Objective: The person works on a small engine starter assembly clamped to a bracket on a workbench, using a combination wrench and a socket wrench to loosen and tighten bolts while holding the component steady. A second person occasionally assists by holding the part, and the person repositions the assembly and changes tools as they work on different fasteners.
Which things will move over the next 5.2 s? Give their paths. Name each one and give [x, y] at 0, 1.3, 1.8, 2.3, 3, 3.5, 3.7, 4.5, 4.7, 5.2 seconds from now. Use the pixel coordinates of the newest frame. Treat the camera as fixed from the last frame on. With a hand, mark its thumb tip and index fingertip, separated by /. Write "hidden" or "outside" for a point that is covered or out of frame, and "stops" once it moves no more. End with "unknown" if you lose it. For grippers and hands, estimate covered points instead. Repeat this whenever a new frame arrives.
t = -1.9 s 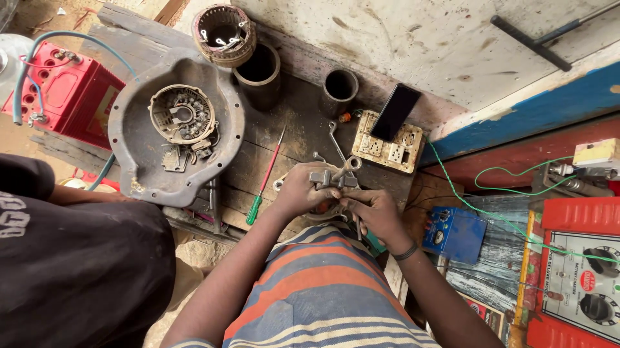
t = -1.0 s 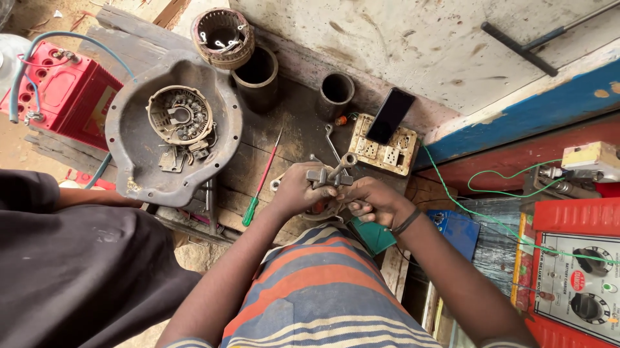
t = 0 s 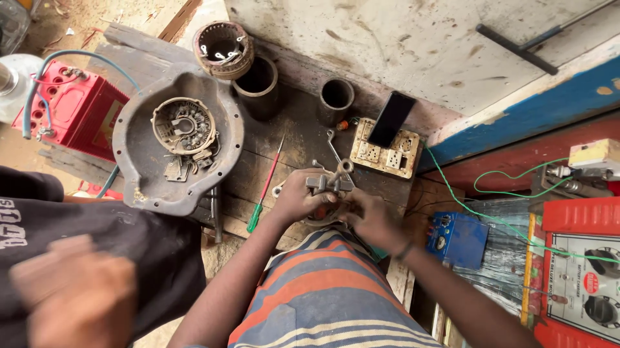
short steel rod: hidden [360, 204] [359, 195] [353, 189] [366, 182] [346, 171] [348, 174] [355, 174] stops
left hand: [339, 197]/[331, 185] [337, 187]/[336, 178] [330, 181]/[333, 179] [329, 190]/[333, 184] [319, 195]/[329, 174] [316, 198]/[321, 176] stops
right hand: [341, 216]/[344, 202] [356, 181]/[347, 190] [354, 182]/[345, 188] [346, 191]/[343, 184] [348, 184]/[355, 164] [337, 167]/[334, 157] [342, 170]/[334, 154] [343, 163]/[334, 153] stops

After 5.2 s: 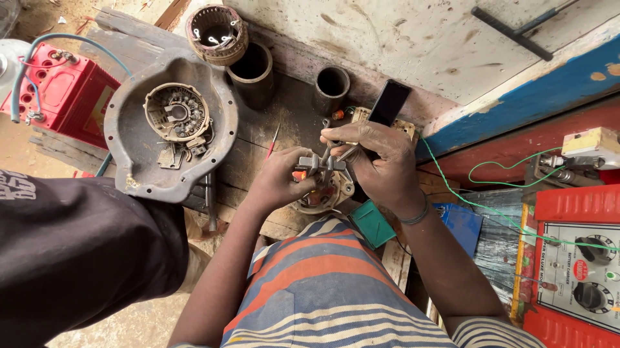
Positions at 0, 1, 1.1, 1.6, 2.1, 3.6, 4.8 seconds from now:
grey metal bearing puller: [323, 163] [322, 165] [322, 165] [321, 165] [322, 165] [326, 133] [329, 124]
short steel rod: [348, 153] [348, 153] [348, 153] [349, 154] [347, 154] [352, 81] [349, 62]
left hand: [313, 182]/[314, 160] [312, 183]/[313, 161] [312, 183]/[314, 163] [312, 183]/[314, 161] [312, 183]/[315, 159] [322, 161]/[321, 151] [327, 152]/[325, 142]
right hand: [340, 141]/[328, 130] [337, 139]/[328, 127] [337, 140]/[327, 128] [339, 141]/[328, 128] [339, 140]/[326, 129] [333, 71]/[335, 64] [331, 54]/[330, 49]

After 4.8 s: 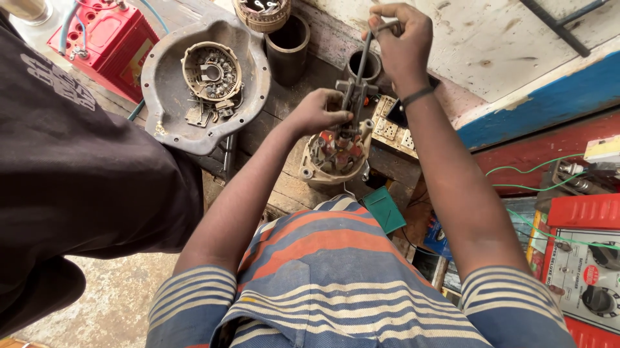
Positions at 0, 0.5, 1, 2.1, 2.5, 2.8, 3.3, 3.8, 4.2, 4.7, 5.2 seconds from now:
grey metal bearing puller: [356, 89] [353, 97] [347, 102] [346, 106] [345, 105] [343, 104] [343, 107] stops
starter assembly with metal housing: [335, 155] [333, 154] [330, 148] [343, 140] [343, 140] stops
short steel rod: [387, 25] [384, 40] [381, 66] [377, 88] [378, 86] [376, 84] [376, 86] [379, 87] [377, 88] [378, 88] [378, 93]
left hand: [349, 118]/[348, 110] [346, 126]/[345, 116] [339, 128]/[342, 118] [337, 134]/[341, 114] stops
right hand: [372, 15]/[371, 10] [369, 31]/[369, 21] [365, 55]/[365, 43] [369, 78]/[366, 56] [368, 78]/[365, 50] [374, 79]/[362, 55] [374, 80]/[361, 57] [371, 85]/[367, 62] [372, 86]/[366, 62] [365, 85]/[367, 63] [356, 92]/[361, 63]

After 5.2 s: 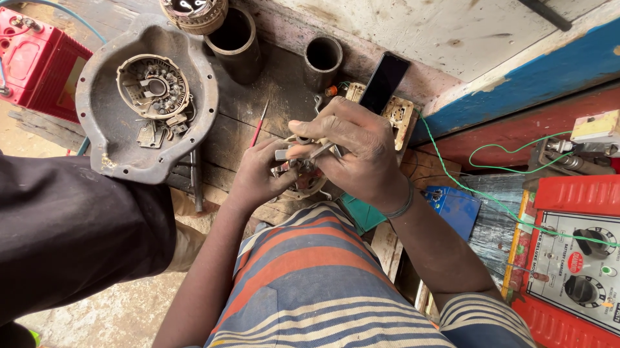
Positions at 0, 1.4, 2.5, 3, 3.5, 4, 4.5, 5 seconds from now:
grey metal bearing puller: [294, 155] [296, 154] [297, 153] [299, 151] [305, 147] stops
starter assembly with metal housing: [304, 179] [306, 178] [308, 179] [308, 176] [305, 176] [314, 175] stops
short steel rod: [321, 150] [327, 152] [322, 152] [327, 145] [333, 161] [336, 169] [337, 170] [327, 171]
left hand: [296, 170]/[297, 148] [295, 170]/[297, 146] [296, 169]/[297, 148] [296, 171]/[297, 148] [302, 173]/[304, 149] [308, 171]/[309, 152] [309, 171]/[312, 150] [302, 169]/[305, 149]
right hand: [297, 148]/[292, 123] [302, 144]/[303, 124] [316, 135]/[296, 126] [296, 140]/[305, 119] [339, 135]/[333, 130] [323, 170]/[323, 161] [324, 170]/[323, 161] [334, 173]/[321, 159]

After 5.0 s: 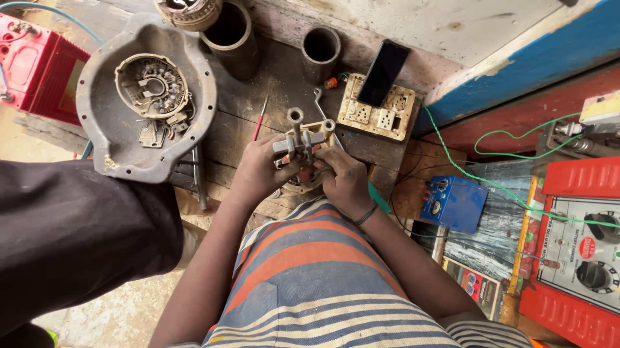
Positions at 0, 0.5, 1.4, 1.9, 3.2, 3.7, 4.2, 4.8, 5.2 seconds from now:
short steel rod: [323, 165] [327, 166] [324, 164] [322, 161] [330, 163] [326, 160] [333, 161] [331, 164] [341, 182]
right hand: [330, 167]/[316, 154] [320, 164]/[318, 159] [326, 158]/[317, 146] [325, 160]/[318, 156] [330, 156]/[323, 154] [325, 161]/[321, 157] [329, 159]/[318, 153] [320, 161]/[317, 156] [328, 154]/[323, 164]

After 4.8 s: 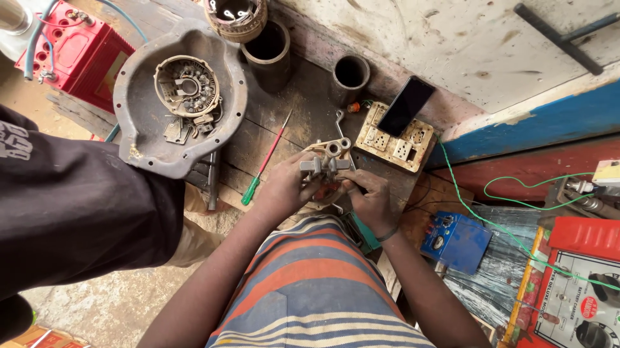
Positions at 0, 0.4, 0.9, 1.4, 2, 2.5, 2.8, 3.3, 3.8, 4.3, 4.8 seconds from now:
starter assembly with metal housing: [325, 188] [325, 185] [324, 183] [324, 182] [321, 185] [323, 184] [323, 181] [328, 179] [328, 182] [333, 178] [324, 183]
short steel rod: [351, 184] [356, 201] [352, 181] [352, 178] [350, 181] [346, 175] [347, 177] [346, 187] [360, 199] [361, 186] [356, 170]
left hand: [320, 183]/[323, 165] [321, 182]/[324, 164] [321, 177]/[324, 162] [319, 176]/[321, 158] [317, 178]/[320, 161] [318, 178]/[320, 161] [317, 175]/[319, 160] [322, 174]/[325, 155] [325, 177]/[329, 161] [335, 191]/[326, 154] [312, 187]/[315, 162]
right hand: [341, 179]/[338, 173] [348, 173]/[342, 182] [344, 179]/[339, 174] [346, 176]/[339, 168] [341, 178]/[337, 170] [338, 174]/[341, 170] [339, 173]/[343, 174] [348, 173]/[344, 179] [345, 169]/[352, 191] [360, 165]/[350, 177] [342, 168]/[338, 161]

